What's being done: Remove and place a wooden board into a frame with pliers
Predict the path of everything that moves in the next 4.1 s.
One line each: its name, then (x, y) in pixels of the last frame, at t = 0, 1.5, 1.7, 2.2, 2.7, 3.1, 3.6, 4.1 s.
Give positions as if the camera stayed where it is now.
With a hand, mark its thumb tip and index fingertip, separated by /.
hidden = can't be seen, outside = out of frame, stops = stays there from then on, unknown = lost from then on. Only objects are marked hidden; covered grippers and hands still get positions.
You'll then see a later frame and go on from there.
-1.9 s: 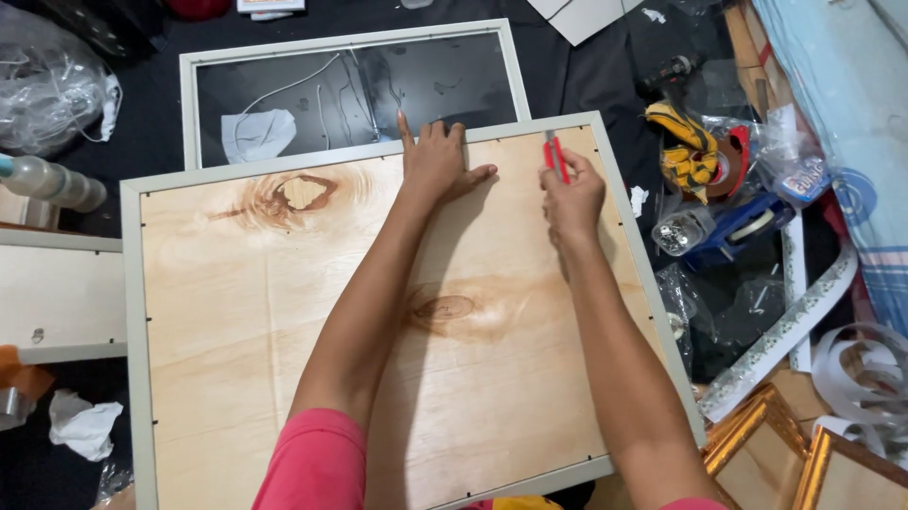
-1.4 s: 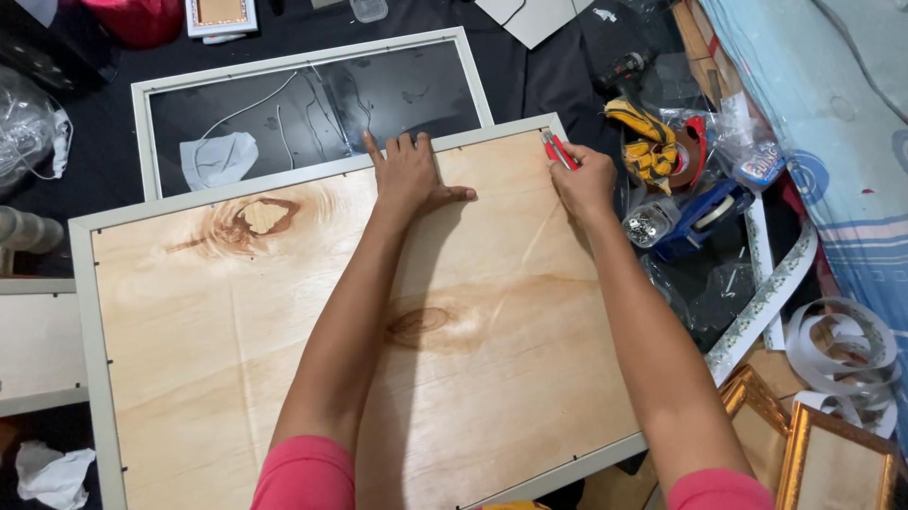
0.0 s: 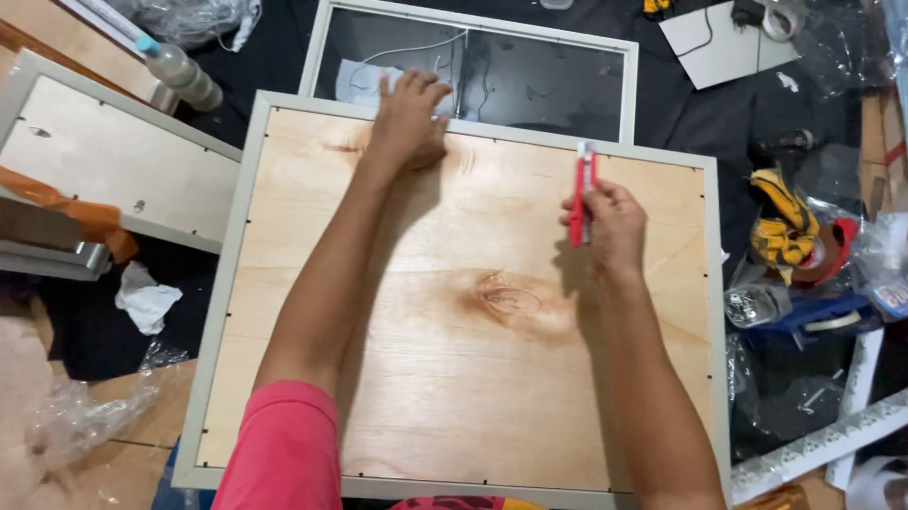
red utility knife: (583, 194) (351, 172) (349, 175) (332, 169) (341, 165) (398, 234) (577, 370) (537, 349)
left hand: (449, 116)/(452, 88) (341, 129)/(350, 112) (357, 131)/(352, 111) (345, 127)/(354, 118) (343, 123)/(354, 116) (371, 138)/(366, 123) (376, 133)/(372, 123) (374, 138)/(368, 97)
right hand: (587, 188)/(586, 182) (354, 163)/(358, 171) (352, 167)/(357, 175) (335, 154)/(343, 158) (346, 156)/(341, 155) (381, 244)/(392, 241) (561, 378)/(569, 358) (524, 365)/(537, 345)

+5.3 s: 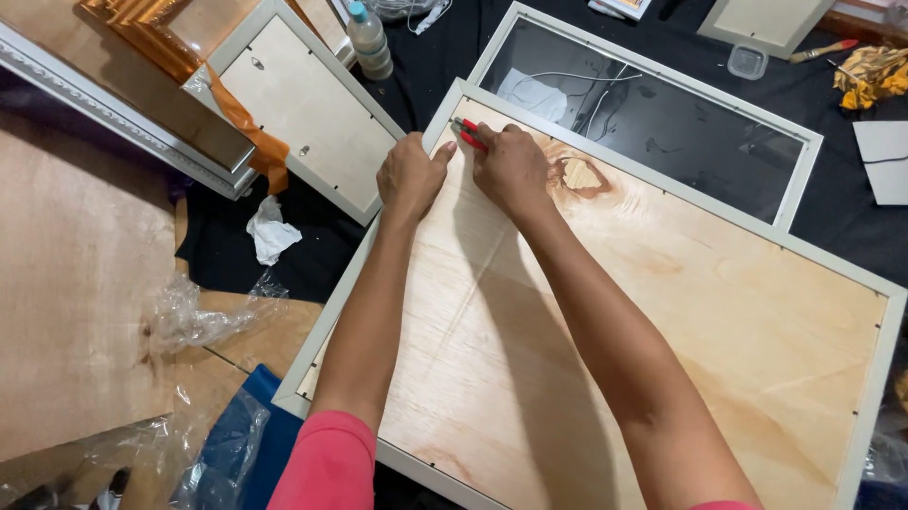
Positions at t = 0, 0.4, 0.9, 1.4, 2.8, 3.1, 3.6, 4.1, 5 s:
red utility knife: (472, 135) (470, 133) (496, 136) (458, 134) (491, 155) (461, 202) (433, 194) (432, 194) (400, 267)
left hand: (447, 142)/(427, 146) (451, 145)/(430, 149) (439, 118)/(424, 114) (451, 101)/(460, 97) (429, 145)/(413, 134) (428, 208)/(402, 201) (424, 206)/(403, 213) (427, 209)/(405, 211) (385, 279)/(355, 257)
right hand: (481, 153)/(480, 130) (472, 148)/(474, 132) (492, 133)/(496, 141) (458, 122)/(461, 132) (485, 162)/(488, 157) (465, 217)/(464, 192) (445, 214)/(441, 193) (441, 209)/(441, 197) (407, 285)/(403, 259)

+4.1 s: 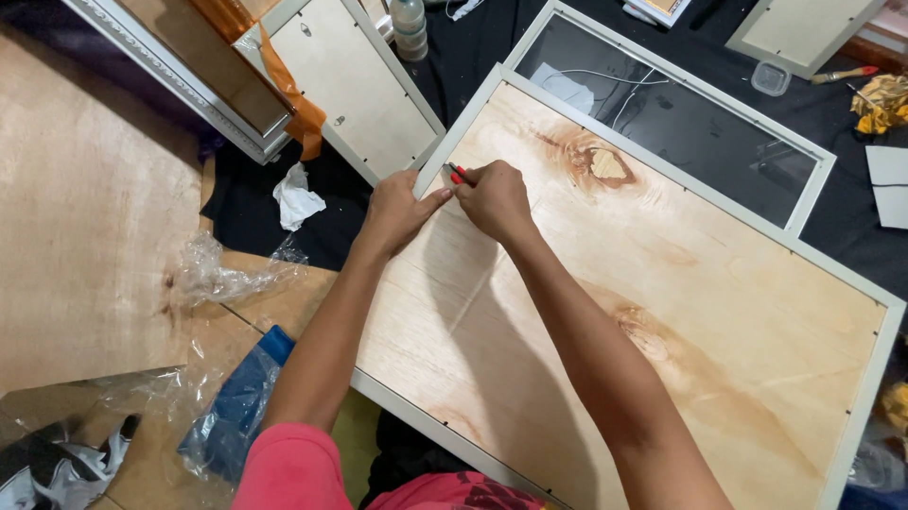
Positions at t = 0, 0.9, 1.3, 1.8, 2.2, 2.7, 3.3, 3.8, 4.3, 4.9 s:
red utility knife: (458, 174) (422, 242) (415, 239) (432, 253) (379, 331) (358, 324) (362, 322) (361, 320) (351, 325) (352, 332)
left hand: (453, 187)/(429, 189) (407, 253)/(378, 230) (412, 252)/(384, 232) (394, 252)/(377, 229) (337, 274)/(346, 278) (340, 276)/(350, 278) (341, 275)/(349, 281) (340, 272)/(347, 280) (359, 290)/(357, 289) (358, 294)/(357, 289)
right hand: (466, 189)/(466, 179) (428, 260)/(425, 234) (423, 258)/(423, 234) (426, 262)/(436, 237) (383, 346)/(378, 319) (368, 346)/(369, 315) (364, 340)/(370, 316) (379, 327)/(362, 308) (374, 332)/(350, 319) (380, 337)/(354, 335)

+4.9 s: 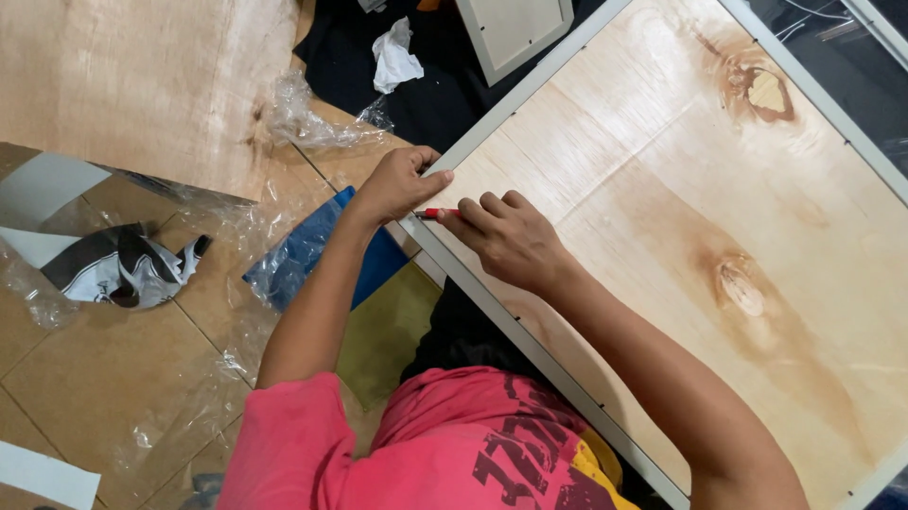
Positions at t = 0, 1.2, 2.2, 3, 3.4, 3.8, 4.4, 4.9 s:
red utility knife: (440, 214) (602, 331) (722, 407) (686, 427) (703, 436) (798, 498) (756, 507) outside
left hand: (448, 178)/(444, 175) (549, 343)/(577, 311) (565, 359)/(566, 326) (628, 443)/(667, 404) (633, 440)/(657, 408) (643, 441)/(651, 408) (692, 507)/(728, 454) (713, 501)/(749, 484)
right hand: (467, 227)/(441, 217) (606, 343)/(605, 320) (710, 407)/(716, 389) (682, 433)/(690, 420) (700, 438)/(703, 439) (802, 505)/(803, 492) outside/(757, 495) outside

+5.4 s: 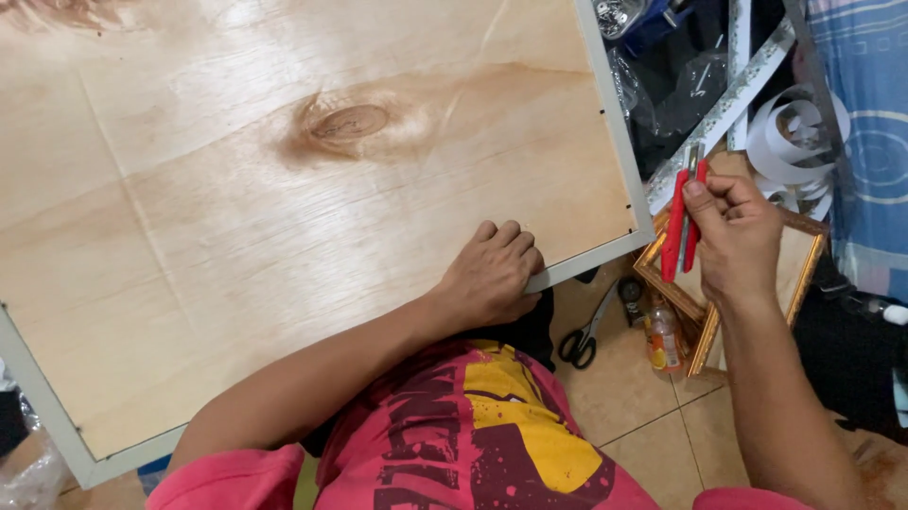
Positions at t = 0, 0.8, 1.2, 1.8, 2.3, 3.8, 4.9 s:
red utility knife: (685, 213) (610, 262) (604, 251) (633, 243) (709, 216) (636, 186) (543, 153)
large grey picture frame with plywood backing: (298, 156) (298, 156) (298, 156) (298, 156) (298, 156) (302, 167) (213, 197)
left hand: (537, 294)/(528, 268) (656, 197)/(666, 164) (634, 203)/(654, 178) (630, 205)/(658, 180) (640, 205)/(654, 176) outside outside
right hand: (693, 179)/(697, 183) (629, 238)/(623, 249) (628, 227)/(625, 242) (652, 225)/(638, 233) (693, 202)/(685, 225) (627, 181)/(642, 190) (516, 149)/(545, 182)

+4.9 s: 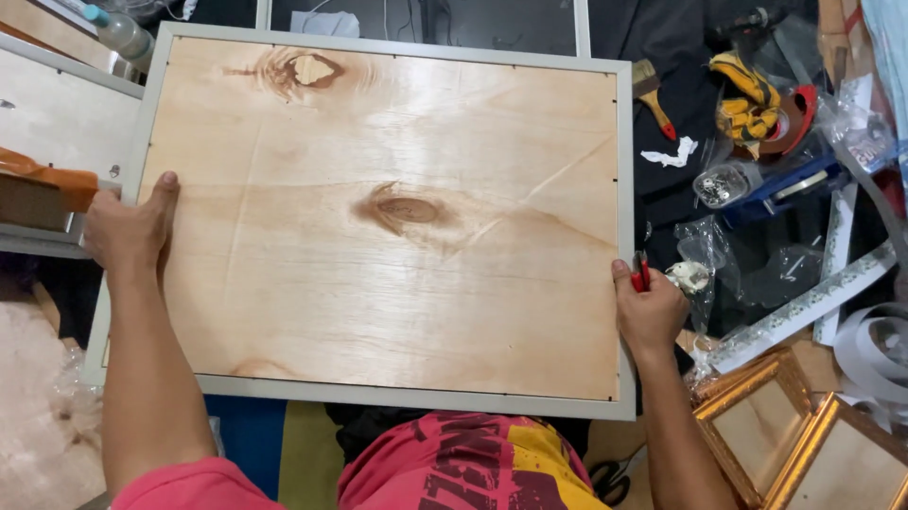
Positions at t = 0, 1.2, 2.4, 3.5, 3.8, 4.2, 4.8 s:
red utility knife: (641, 275) (692, 346) (679, 368) (666, 341) (665, 347) (682, 365) (599, 370)
large grey picture frame with plywood backing: (376, 220) (412, 217) stops
left hand: (171, 174)/(114, 194) (586, 403)/(608, 336) (603, 391)/(610, 367) (604, 376)/(609, 366) (601, 377)/(607, 364) (600, 381)/(607, 364) (621, 278)/(657, 273)
right hand: (618, 264)/(636, 299) (657, 365)/(651, 356) (643, 382)/(652, 379) (627, 370)/(628, 369) (630, 372)/(631, 374) (645, 393)/(641, 389) (615, 344)/(611, 348)

